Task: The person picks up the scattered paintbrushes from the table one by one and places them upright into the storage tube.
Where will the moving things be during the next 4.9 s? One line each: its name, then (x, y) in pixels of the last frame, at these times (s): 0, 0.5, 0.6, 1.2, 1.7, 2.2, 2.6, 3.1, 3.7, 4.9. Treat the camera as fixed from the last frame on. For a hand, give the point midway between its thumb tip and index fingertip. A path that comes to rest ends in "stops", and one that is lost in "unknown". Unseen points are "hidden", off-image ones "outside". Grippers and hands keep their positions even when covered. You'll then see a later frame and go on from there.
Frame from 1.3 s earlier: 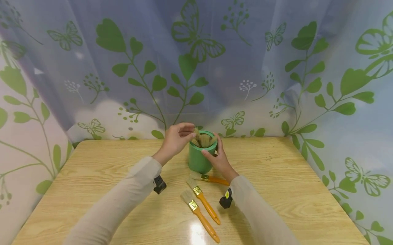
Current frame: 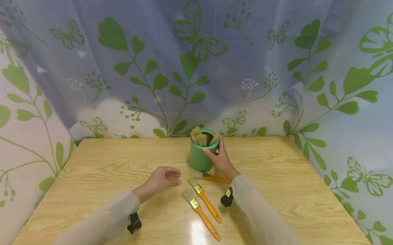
orange-handled paintbrush: (201, 214) (201, 214) (201, 214) (201, 215) (200, 215) (181, 214) (176, 212) (177, 189) (181, 148) (197, 130)
left hand: (182, 174) (187, 189) (188, 189) (189, 196) (196, 194) (191, 194) (186, 193) (184, 167) (183, 133) (194, 123)

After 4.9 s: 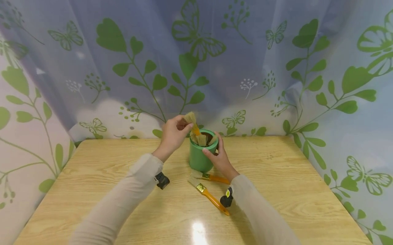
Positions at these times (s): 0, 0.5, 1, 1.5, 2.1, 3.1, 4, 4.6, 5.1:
orange-handled paintbrush: (209, 196) (209, 196) (209, 196) (209, 196) (209, 196) (199, 191) (178, 168) (177, 140) (187, 134)
left hand: (193, 123) (191, 126) (182, 141) (187, 164) (201, 183) (192, 184) (173, 159) (171, 129) (182, 124)

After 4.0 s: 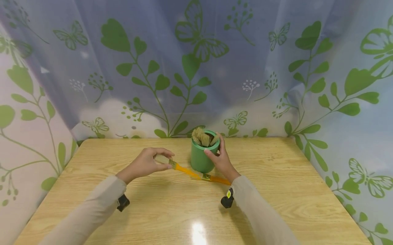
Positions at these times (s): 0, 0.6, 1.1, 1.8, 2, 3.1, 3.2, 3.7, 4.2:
orange-handled paintbrush: (180, 168) (180, 139) (190, 134) (202, 139) (206, 138) hidden hidden hidden hidden
left hand: (175, 159) (173, 129) (184, 124) (203, 132) (201, 132) (188, 163) (190, 166) (197, 171) (193, 174)

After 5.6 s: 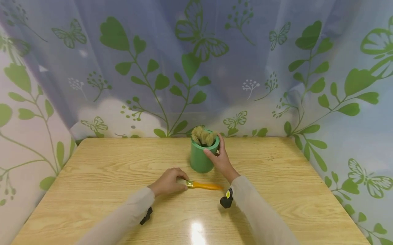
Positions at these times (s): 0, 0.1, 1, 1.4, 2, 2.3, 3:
orange-handled paintbrush: (199, 185) (196, 184) (176, 157) (175, 138) (191, 121) (198, 123) (206, 129)
left hand: (189, 181) (187, 180) (168, 153) (169, 134) (187, 117) (195, 117) (203, 120)

